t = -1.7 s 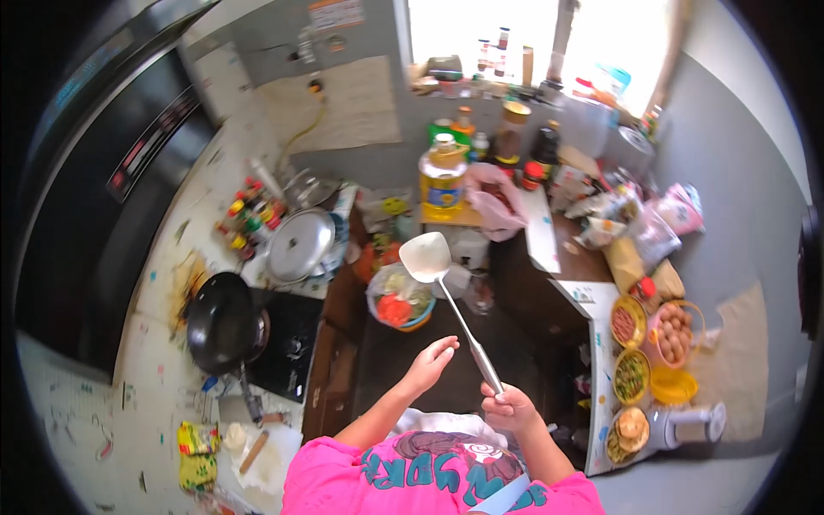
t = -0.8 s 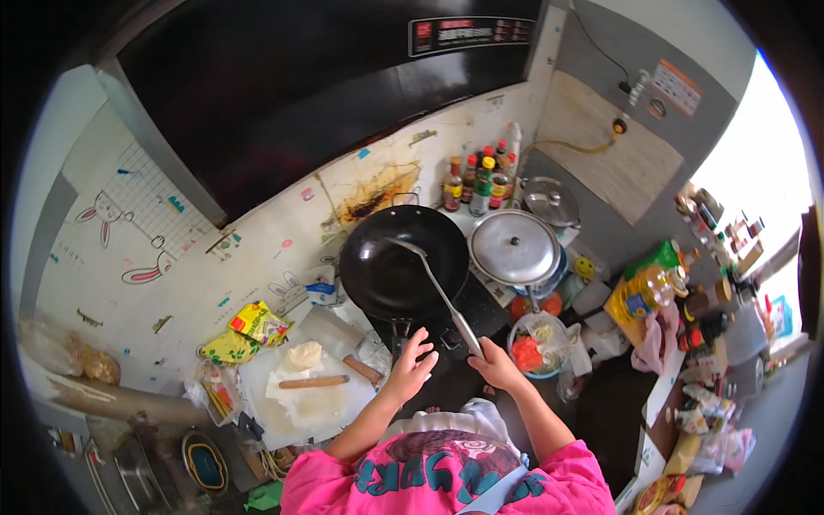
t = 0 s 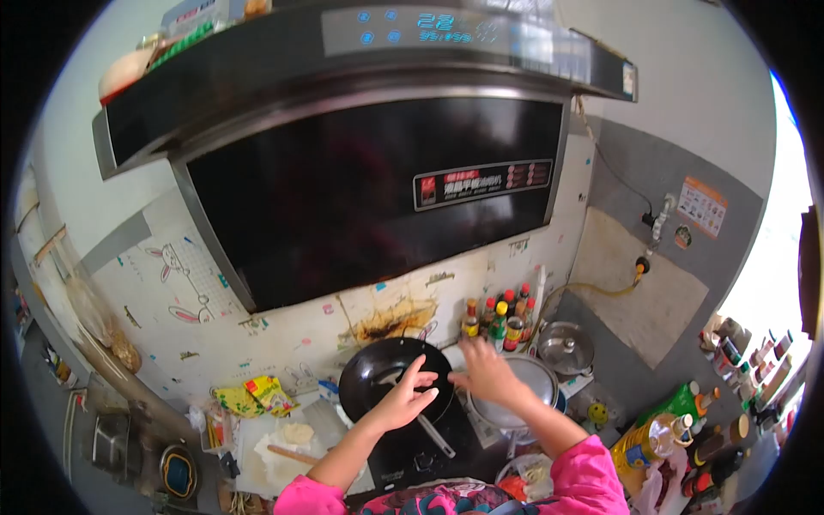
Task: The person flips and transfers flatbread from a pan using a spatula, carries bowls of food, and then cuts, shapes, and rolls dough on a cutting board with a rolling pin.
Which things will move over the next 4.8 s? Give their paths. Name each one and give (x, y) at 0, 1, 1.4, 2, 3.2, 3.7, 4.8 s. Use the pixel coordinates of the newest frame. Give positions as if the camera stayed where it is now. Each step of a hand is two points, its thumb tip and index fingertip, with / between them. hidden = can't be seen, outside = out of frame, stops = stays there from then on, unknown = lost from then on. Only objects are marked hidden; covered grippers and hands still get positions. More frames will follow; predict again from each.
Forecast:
left hand: (436, 394)/(422, 357) (521, 218)/(485, 149) (368, 293)/(412, 277) (464, 476)/(494, 483) unknown
right hand: (452, 378)/(465, 344) (530, 148)/(543, 77) (430, 318)/(456, 249) outside/(513, 499) unknown

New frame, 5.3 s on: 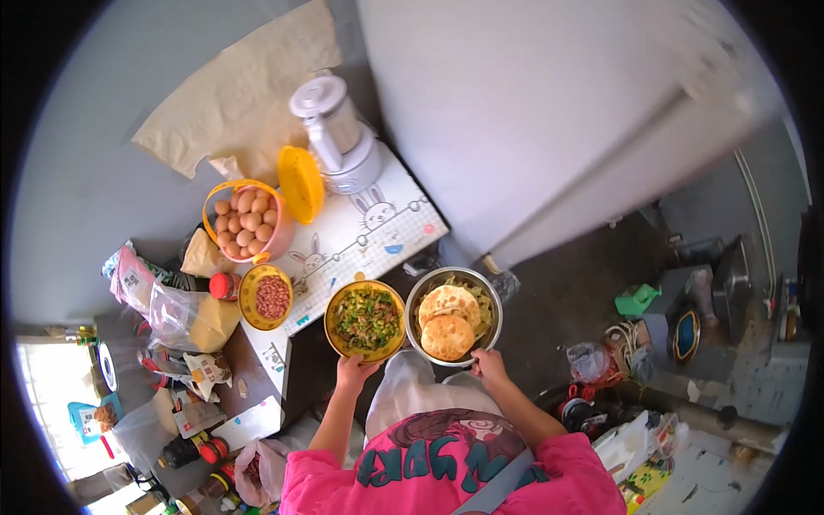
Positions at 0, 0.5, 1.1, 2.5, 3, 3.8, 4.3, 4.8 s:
yellow bowl of stir-fried greens: (366, 321) (506, 325) (626, 257) (623, 113) (595, 84) (567, 64) (540, 75) (522, 92)
steel bowl with flatbreads: (453, 317) (589, 352) (670, 298) (655, 125) (626, 88) (589, 64) (560, 75) (542, 88)
left hand: (361, 356)/(366, 347) (490, 354)/(493, 346) (620, 266)/(615, 264) (628, 121)/(623, 121) (600, 90)/(595, 93) (574, 70)/(569, 73) (547, 81)/(544, 83) (528, 98)/(525, 100)
right hand: (474, 353)/(477, 359) (580, 385)/(580, 389) (657, 327)/(656, 331) (663, 144)/(665, 147) (636, 104)/(638, 106) (602, 76)/(603, 76) (571, 83)/(572, 84) (551, 95)/(553, 97)

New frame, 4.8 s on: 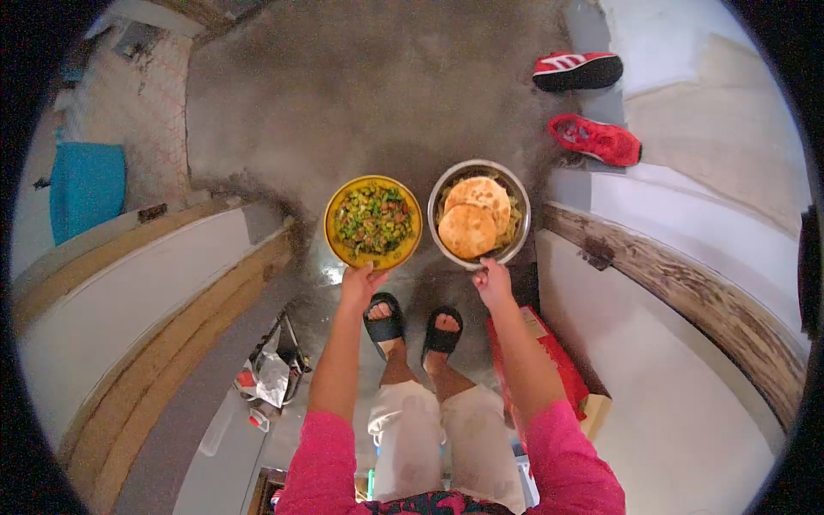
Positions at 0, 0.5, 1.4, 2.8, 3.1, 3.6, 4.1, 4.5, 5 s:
yellow bowl of stir-fried greens: (373, 223) (375, 198) (384, 182) (384, 182) (384, 182) hidden hidden hidden hidden
steel bowl with flatbreads: (479, 214) (460, 191) (462, 175) (462, 175) (462, 175) hidden hidden hidden hidden
left hand: (369, 258)/(372, 250) (373, 229)/(373, 223) (338, 287)/(361, 297) outside outside outside outside outside outside
right hand: (483, 254)/(487, 261) (462, 229)/(464, 233) (505, 258)/(479, 265) outside outside outside outside outside outside

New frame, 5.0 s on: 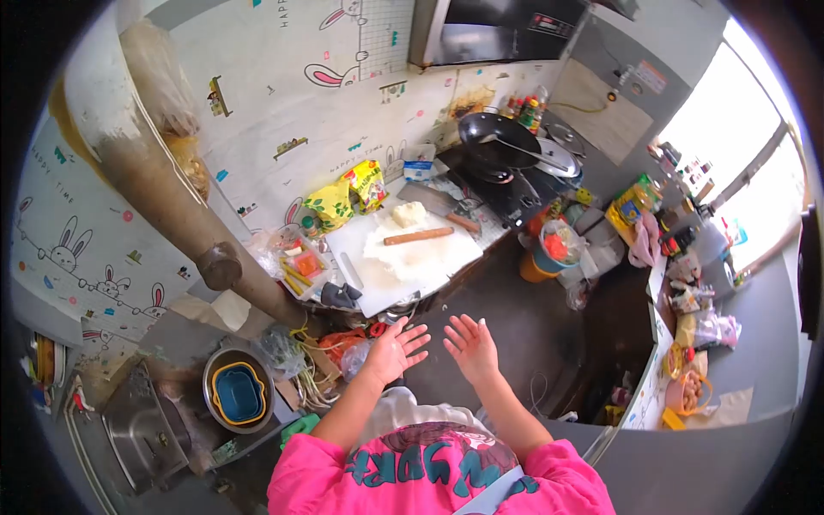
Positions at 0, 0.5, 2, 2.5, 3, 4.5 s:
wooden rolling pin: (418, 236) (418, 236) (418, 235) (414, 219) stops
lump of dough: (409, 214) (409, 214) (387, 216) (436, 207) (414, 238) (416, 247)
left hand: (399, 323)/(409, 318) (374, 267)/(380, 265) (403, 241)/(399, 234) (398, 225)/(398, 220) (408, 247)/(400, 240) (424, 261)/(413, 254)
right hand: (482, 321)/(461, 316) (438, 252)/(426, 255) (390, 223)/(392, 217) (440, 203)/(441, 202) (420, 239)/(419, 229) (413, 240)/(416, 238)

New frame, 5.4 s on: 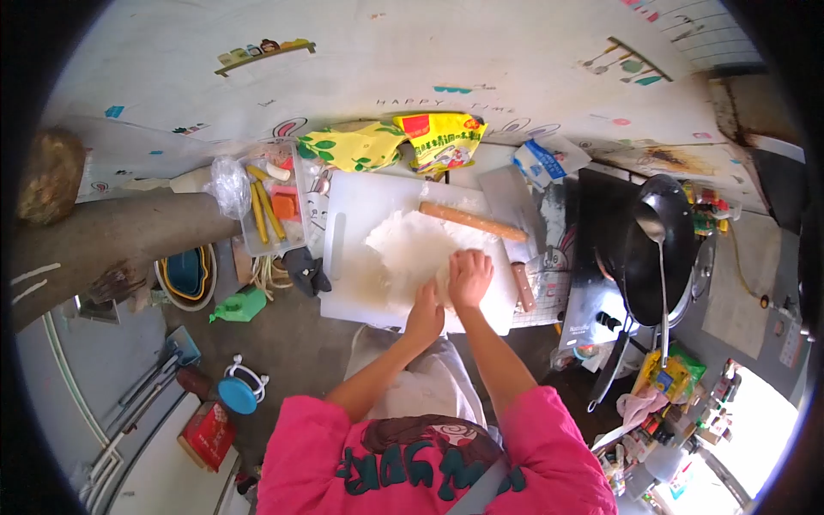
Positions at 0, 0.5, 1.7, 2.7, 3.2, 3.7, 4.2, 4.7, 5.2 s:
right hand: (451, 260)/(458, 258) (453, 276)/(461, 276) (444, 280)/(459, 275) (462, 262)/(463, 267) (447, 251)/(453, 252) (434, 257)/(444, 251) (437, 273)/(448, 262) (443, 285)/(456, 277) (455, 271)/(458, 268)

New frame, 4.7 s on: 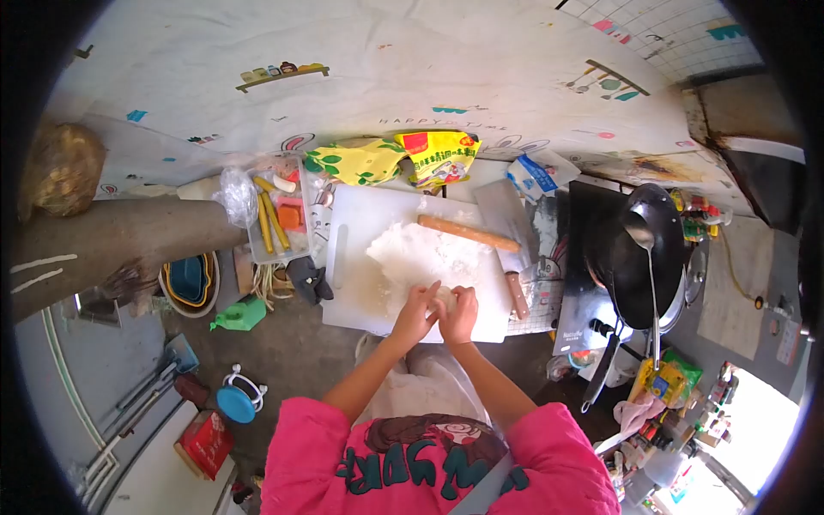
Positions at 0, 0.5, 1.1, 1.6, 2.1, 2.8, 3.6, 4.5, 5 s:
left hand: (434, 309)/(435, 281) (444, 309)/(429, 283) (444, 311)/(434, 295) (438, 314)/(428, 293) (430, 317)/(424, 297) (442, 315)/(428, 289) (436, 310)/(431, 299) (433, 312)/(426, 290) (435, 309)/(427, 300)
right hand: (440, 295)/(453, 288) (451, 282)/(454, 279) (458, 280)/(462, 283) (443, 272)/(451, 270) (440, 280)/(450, 273) (445, 273)/(449, 273) (442, 280)/(447, 283) (435, 282)/(445, 281) (443, 296)/(452, 299)

